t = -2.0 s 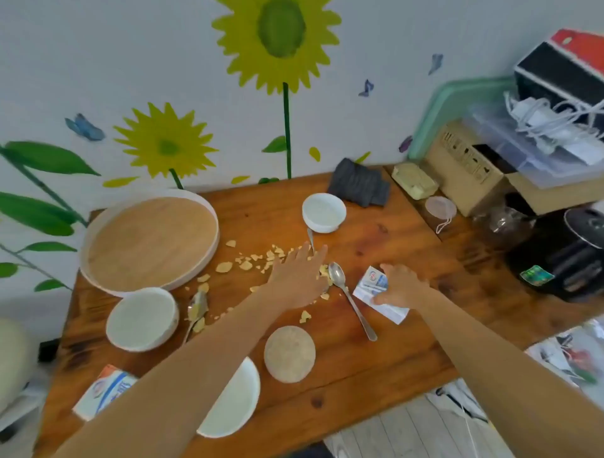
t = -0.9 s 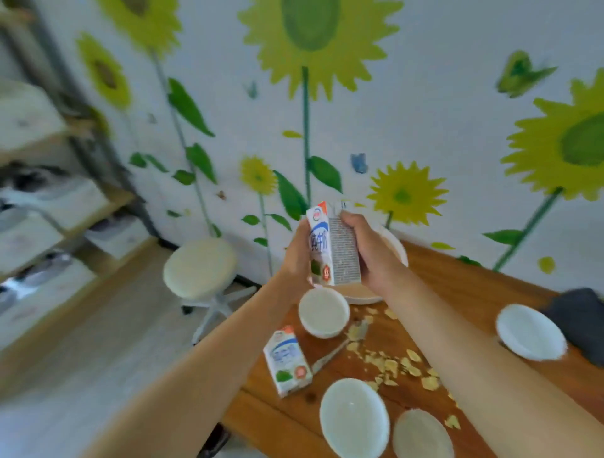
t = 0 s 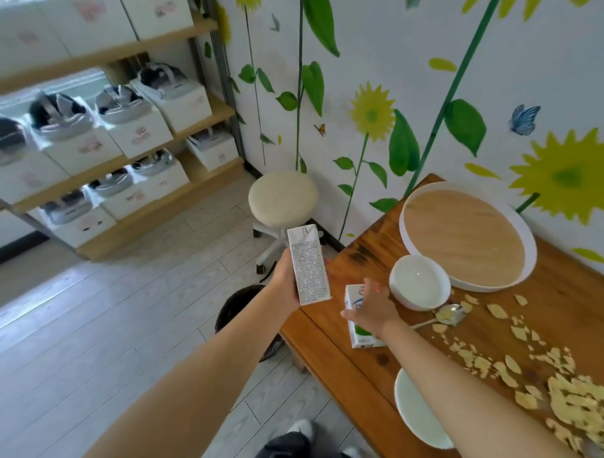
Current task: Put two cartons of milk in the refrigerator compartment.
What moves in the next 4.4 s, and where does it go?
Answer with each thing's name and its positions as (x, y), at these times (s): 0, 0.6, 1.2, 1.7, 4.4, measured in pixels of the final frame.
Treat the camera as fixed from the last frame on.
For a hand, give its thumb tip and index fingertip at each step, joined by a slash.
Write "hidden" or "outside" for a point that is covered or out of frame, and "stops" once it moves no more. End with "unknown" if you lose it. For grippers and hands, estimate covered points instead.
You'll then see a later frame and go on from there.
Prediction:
white and blue milk carton: (309, 264) (378, 174) hidden hidden hidden
white and blue milk carton: (363, 316) (446, 184) hidden hidden hidden
left hand: (303, 240)/(319, 253) (377, 155)/(394, 174) unknown
right hand: (340, 310)/(363, 279) (446, 157)/(434, 158) unknown

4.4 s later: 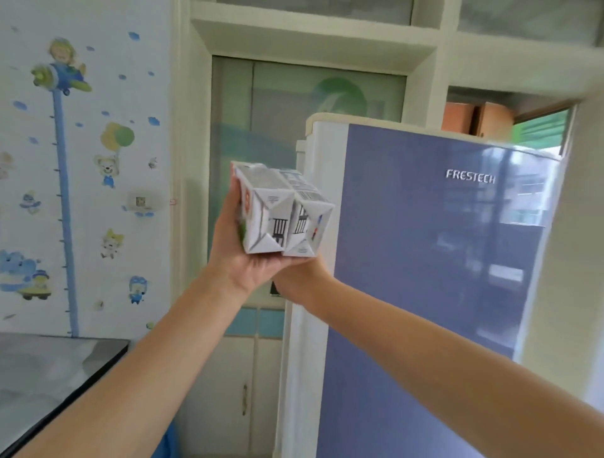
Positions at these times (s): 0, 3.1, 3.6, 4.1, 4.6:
white and blue milk carton: (264, 210) (348, 219) stops
white and blue milk carton: (304, 213) (368, 219) stops
blue refrigerator door: (425, 302) outside outside outside outside
left hand: (246, 174)/(291, 174) (371, 246)/(351, 217) (414, 255)/(397, 214) outside unknown
right hand: (277, 234)/(269, 242) (367, 224)/(378, 218) (436, 242)/(453, 214) outside unknown

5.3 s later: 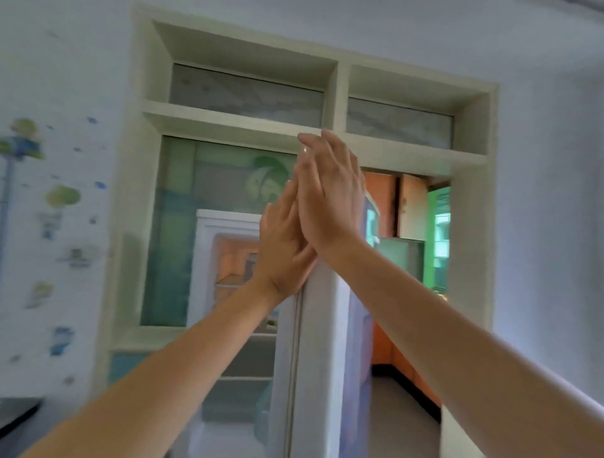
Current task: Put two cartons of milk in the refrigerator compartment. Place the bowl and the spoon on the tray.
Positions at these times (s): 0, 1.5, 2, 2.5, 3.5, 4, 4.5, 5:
blue refrigerator door: (330, 335) (252, 309) (252, 309) hidden hidden hidden hidden hidden
left hand: (341, 214)/(316, 195) (370, 321)/(378, 292) outside unknown
right hand: (308, 151)/(299, 133) (377, 333)/(396, 300) outside unknown

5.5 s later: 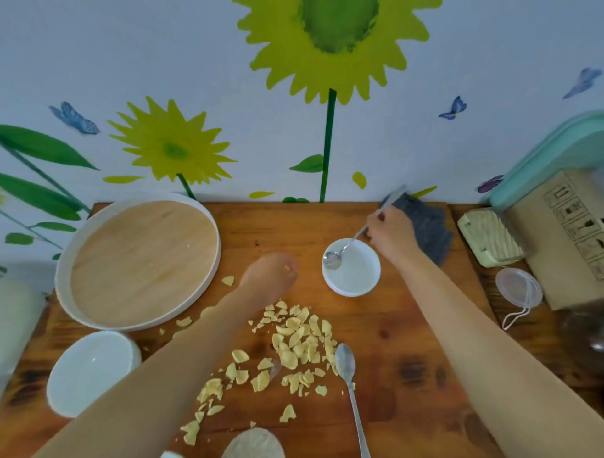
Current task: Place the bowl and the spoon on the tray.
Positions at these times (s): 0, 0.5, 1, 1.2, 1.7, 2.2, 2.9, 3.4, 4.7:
small white bowl: (351, 267) (351, 267) (330, 263) (266, 236) (140, 216) (135, 208) stops
white bowl: (92, 372) (92, 372) (92, 372) (92, 372) (92, 372) (92, 372) (92, 372) (98, 370) (81, 317)
slim long-handled metal spoon: (363, 229) (155, 199) stops
metal spoon: (156, 377) (156, 377) (156, 377) (156, 377) (156, 377) (156, 377) (156, 377) (144, 383) (115, 300)
left hand: (291, 268)/(298, 267) (325, 268)/(321, 259) (306, 268)/(307, 262) (241, 243)/(243, 238) (115, 223)/(123, 219) (118, 218)/(123, 213) (45, 338)/(58, 334) (63, 379)/(67, 366) (61, 334)/(70, 313)
right hand: (371, 215)/(368, 225) (373, 245)/(375, 251) (349, 268)/(349, 268) (287, 240)/(287, 244) (164, 224)/(158, 222) (155, 218)/(153, 214) (124, 436)/(107, 415) (145, 397)/(140, 391) (117, 297)/(121, 302)

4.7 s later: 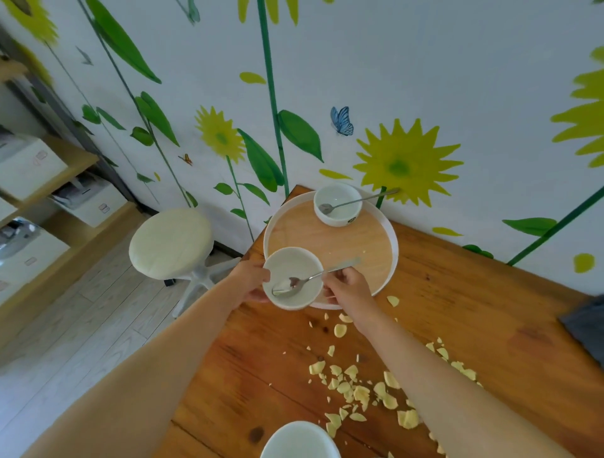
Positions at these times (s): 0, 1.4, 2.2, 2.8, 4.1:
white bowl: (293, 278) (374, 237) stops
white bowl: (300, 444) (300, 444) (300, 444) (300, 444) (296, 246)
metal spoon: (315, 276) (392, 230) stops
large metal spoon: outside outside outside outside (312, 217)
left hand: (270, 283)/(273, 268) (422, 306)/(431, 308) (477, 406)/(488, 410) (285, 390)/(289, 395) (271, 245)/(272, 245)
right hand: (322, 275)/(325, 281) (496, 357)/(493, 359) outside outside (302, 270)/(316, 242)

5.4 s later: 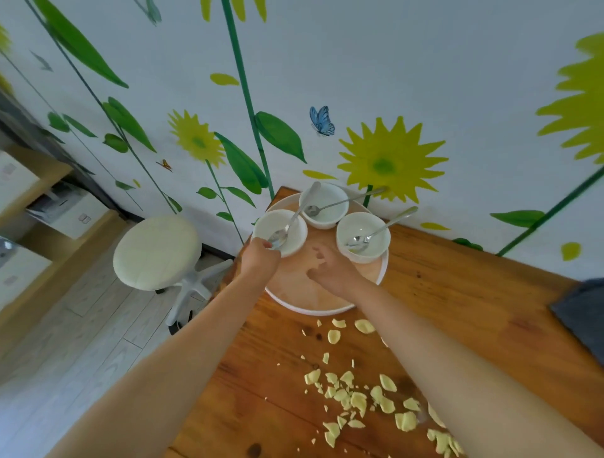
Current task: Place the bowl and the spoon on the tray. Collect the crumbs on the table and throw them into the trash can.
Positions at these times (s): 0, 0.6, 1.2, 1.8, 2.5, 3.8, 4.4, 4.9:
round beige coaster: outside outside outside (329, 275) stops
handful of yellow chip crumbs: hidden hidden hidden hidden (386, 302) (363, 427) (391, 447) (351, 435)
left hand: (274, 252)/(272, 243) (353, 457)/outside (349, 446)/(353, 447) (305, 263)/(305, 264) (301, 294)/(316, 287) (375, 411)/(385, 407) (380, 421)/(399, 423) (356, 415)/(369, 419)
right hand: (307, 270)/(307, 243) outside outside (336, 281)/(341, 270) (389, 309)/(385, 300) (449, 408)/(448, 405) (405, 446)/(409, 445) (387, 385)/(379, 368)

